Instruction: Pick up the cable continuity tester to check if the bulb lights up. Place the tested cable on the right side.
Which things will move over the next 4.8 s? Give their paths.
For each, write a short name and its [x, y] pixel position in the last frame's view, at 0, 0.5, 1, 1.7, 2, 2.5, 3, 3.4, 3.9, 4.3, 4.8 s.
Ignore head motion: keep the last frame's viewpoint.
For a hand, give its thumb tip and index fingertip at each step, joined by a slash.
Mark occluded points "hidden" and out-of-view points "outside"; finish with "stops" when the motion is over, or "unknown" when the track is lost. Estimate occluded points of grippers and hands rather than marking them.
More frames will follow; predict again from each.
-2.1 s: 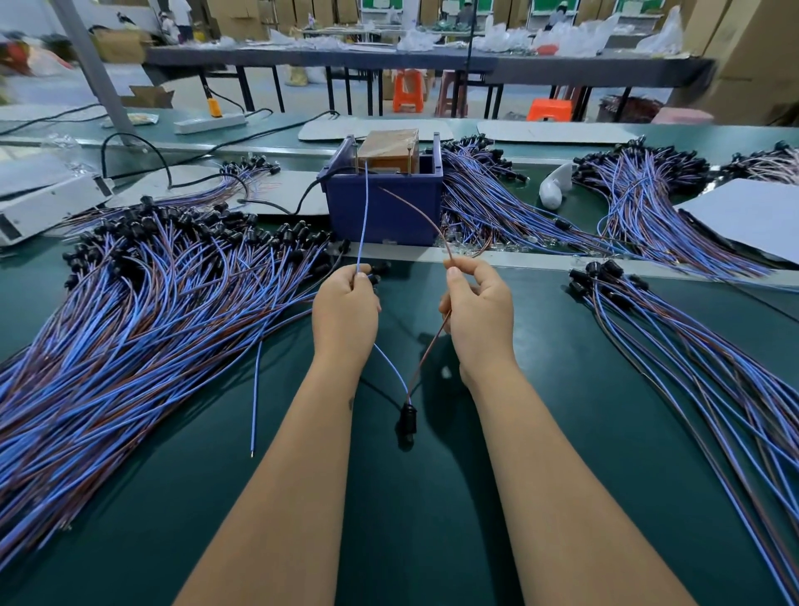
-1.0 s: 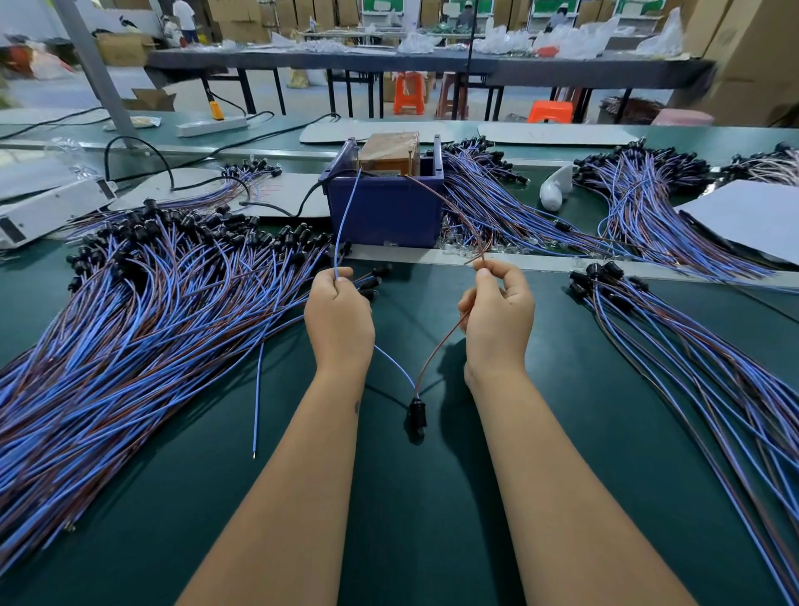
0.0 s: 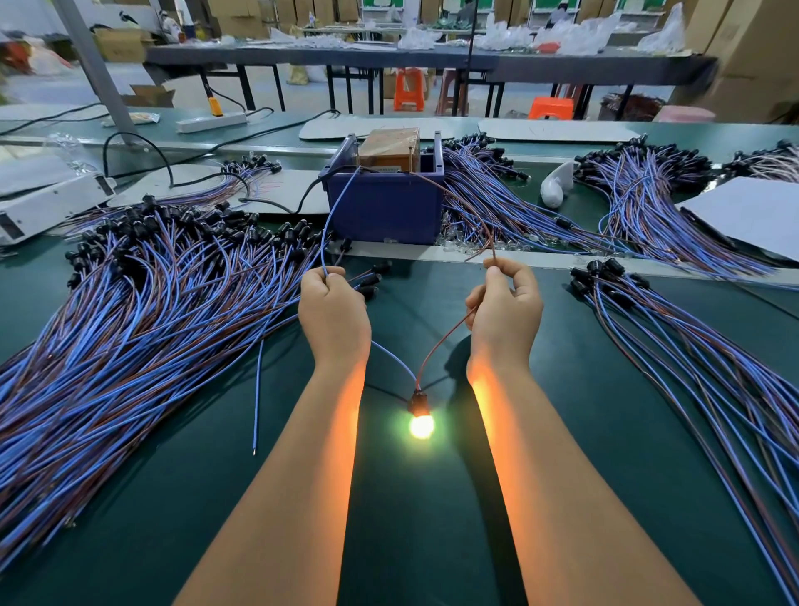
blue and brown cable with bulb: [419, 402] [419, 402] [406, 445] [581, 293] [627, 259] [628, 271] hidden hidden hidden hidden hidden
blue and brown cable with bulb: [380, 267] [380, 267] [380, 267] [380, 267] [380, 267] [380, 267] [380, 267] [380, 267] [404, 272] [468, 253] [497, 263]
left hand: [330, 289]/[346, 273] [331, 288]/[346, 275] [401, 274]/[420, 266] [416, 273]/[419, 276] [486, 349]/[495, 333] [512, 358]/[537, 358] [448, 306]/[453, 292] [345, 310]/[343, 279] [356, 302]/[364, 289] [392, 275]/[401, 268] [412, 266]/[437, 281]
right hand: [493, 275]/[482, 260] [492, 275]/[483, 261] [435, 275]/[422, 267] [465, 259]/[446, 260] [504, 275]/[485, 286] [649, 280]/[646, 302] [487, 298]/[494, 272] [403, 305]/[397, 297] [416, 299]/[401, 300] [458, 269]/[442, 273] [443, 265]/[451, 252]

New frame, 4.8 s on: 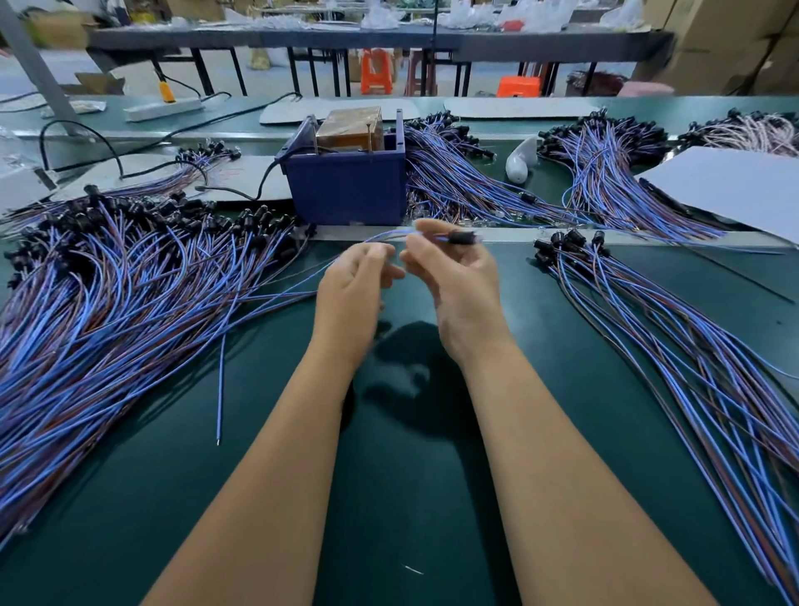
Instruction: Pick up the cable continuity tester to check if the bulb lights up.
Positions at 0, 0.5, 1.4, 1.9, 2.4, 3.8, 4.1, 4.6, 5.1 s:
blue and brown cable with bulb: [461, 237] [413, 357] [369, 469] [394, 433] [389, 420] [371, 403] [368, 403] [371, 400] [368, 428]
left hand: [375, 245]/[401, 258] [327, 250]/[340, 244] [383, 263]/[406, 269] [329, 259]/[357, 262] [326, 258]/[342, 257] [323, 258]/[342, 266] [323, 257]/[343, 262] [327, 254]/[344, 258] [352, 250]/[365, 245]
right hand: [406, 242]/[413, 228] [391, 240]/[371, 293] [384, 269]/[365, 275] [420, 259]/[397, 262] [424, 256]/[399, 252] [422, 253]/[403, 239] [423, 253]/[404, 240] [427, 253]/[409, 238] [401, 259]/[383, 245]

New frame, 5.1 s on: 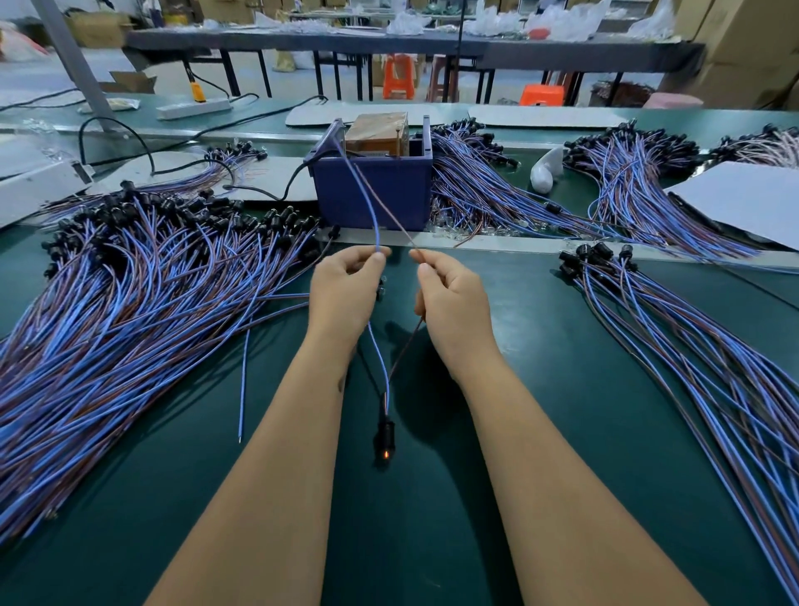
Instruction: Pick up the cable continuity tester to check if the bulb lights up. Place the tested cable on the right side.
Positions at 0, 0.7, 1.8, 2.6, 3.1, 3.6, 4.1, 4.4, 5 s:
blue and brown cable with bulb: [386, 434] [452, 374] [598, 255] hidden hidden hidden hidden hidden hidden
blue and brown cable with bulb: [375, 282] [375, 282] [375, 282] [378, 260] [425, 274] [471, 365] [444, 468] [446, 464] [405, 430]
left hand: [377, 254]/[390, 249] [349, 229]/[357, 237] [370, 291]/[386, 271] [359, 267]/[368, 251] [397, 246]/[426, 257] [426, 268]/[441, 299] [399, 262]/[412, 270] [407, 267]/[422, 275] [366, 254]/[388, 257]
right hand: [426, 265]/[409, 250] [427, 254]/[429, 278] [612, 290]/[588, 274] [423, 277]/[410, 276] [443, 251]/[405, 264] [451, 254]/[445, 246] [400, 290]/[398, 300] [412, 277]/[401, 290] [432, 257]/[417, 253]

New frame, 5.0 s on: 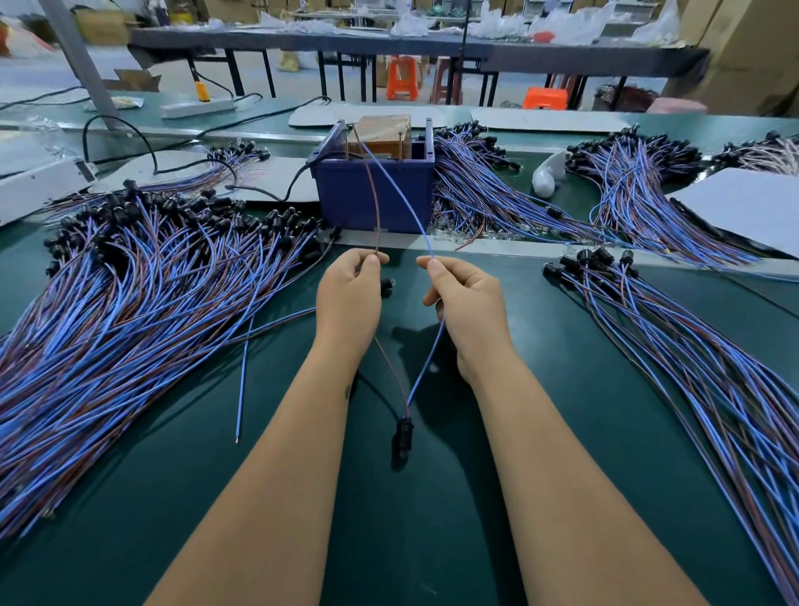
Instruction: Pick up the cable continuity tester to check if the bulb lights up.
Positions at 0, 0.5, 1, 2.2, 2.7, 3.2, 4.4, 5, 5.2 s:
blue and brown cable with bulb: [403, 434] [414, 422] [405, 422] [398, 415] [399, 415] [390, 421] [374, 422] stops
left hand: [366, 256]/[388, 259] [365, 259]/[387, 258] [356, 262]/[378, 257] [329, 268]/[341, 254] [329, 267]/[342, 253] [328, 271]/[342, 254] [323, 267]/[335, 251] [323, 268]/[334, 252] [318, 269]/[329, 250]
right hand: [432, 260]/[418, 257] [443, 256]/[432, 249] [446, 261]/[436, 254] [457, 265]/[447, 260] [458, 264]/[447, 261] [445, 270]/[432, 264] [435, 274]/[420, 265] [430, 281]/[412, 273] [430, 281]/[412, 273]

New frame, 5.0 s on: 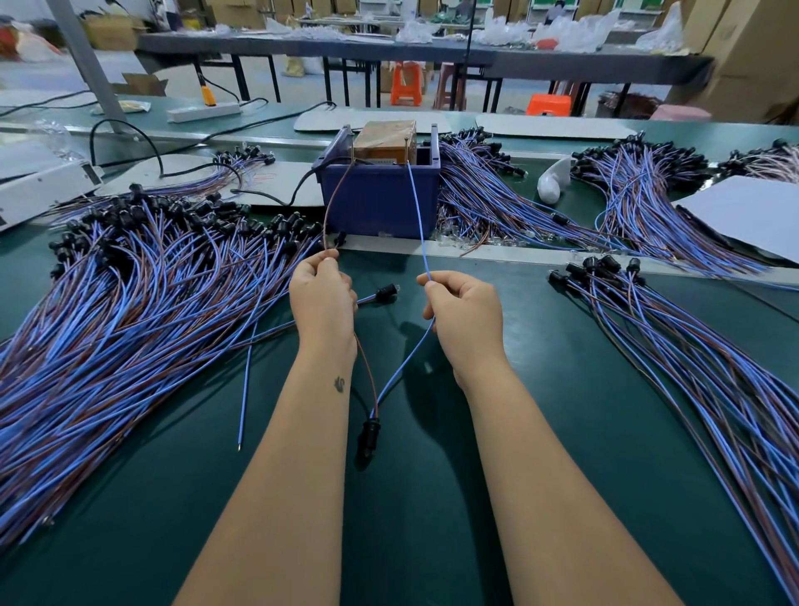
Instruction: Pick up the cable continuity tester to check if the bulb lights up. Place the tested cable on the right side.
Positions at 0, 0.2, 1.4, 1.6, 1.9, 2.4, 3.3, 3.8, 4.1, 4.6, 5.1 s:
blue and brown cable with bulb: [370, 435] [372, 432] [373, 441] [381, 439] [381, 439] [381, 465] [499, 270] [603, 269] hidden hidden hidden
blue and brown cable with bulb: [387, 294] [387, 294] [387, 294] [387, 294] [387, 294] [387, 294] [387, 294] [387, 294] [392, 304] [452, 261] [464, 389]
left hand: [328, 274]/[338, 257] [323, 275]/[333, 255] [345, 273]/[363, 260] [348, 272]/[369, 263] [345, 272]/[368, 260] [390, 254]/[398, 260] [516, 374]/[528, 360] [389, 299]/[396, 266] [361, 306]/[363, 272] [462, 280]/[471, 268] [441, 273]/[448, 327]
right hand: [435, 288]/[417, 279] [435, 287]/[417, 279] [434, 288]/[417, 280] [435, 286]/[418, 277] [437, 285]/[418, 276] [395, 294]/[386, 300] [557, 284]/[549, 266] [622, 283]/[621, 266] [425, 299]/[414, 291] [475, 257]/[438, 277] [448, 274]/[442, 264]

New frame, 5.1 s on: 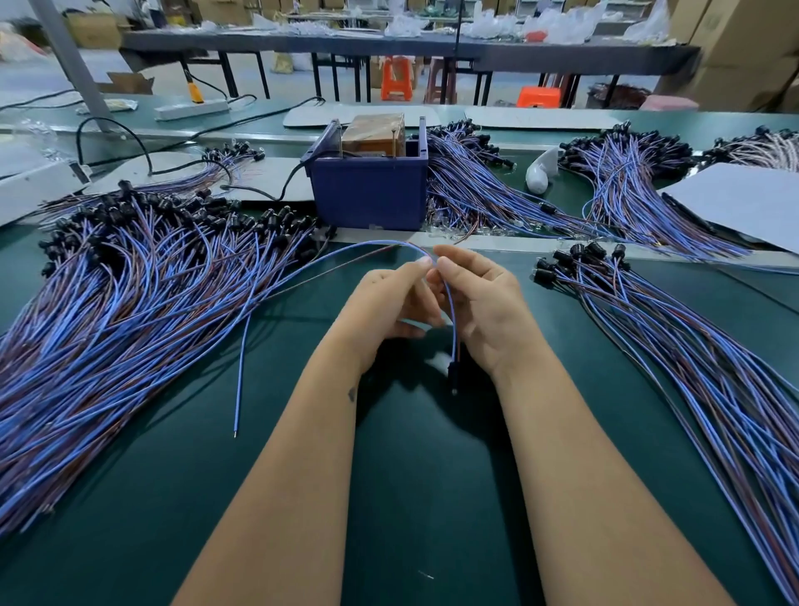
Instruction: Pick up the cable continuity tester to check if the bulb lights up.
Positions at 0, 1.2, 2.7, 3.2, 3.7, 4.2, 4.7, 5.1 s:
blue and brown cable with bulb: [454, 374] [429, 441] [407, 436] [426, 422] [419, 427] [399, 422] [394, 418] [392, 452]
left hand: [429, 261]/[437, 313] [413, 264]/[425, 257] [364, 259]/[374, 237] [361, 262]/[373, 239] [361, 262]/[374, 239] [353, 260]/[367, 239] [345, 257]/[358, 236] [393, 256]/[410, 257]
right hand: [437, 262]/[431, 252] [424, 267]/[414, 275] [429, 260]/[421, 269] [442, 259]/[431, 265] [444, 262]/[432, 268] [442, 262]/[430, 269] [444, 263]/[430, 267] [396, 271]/[390, 281]

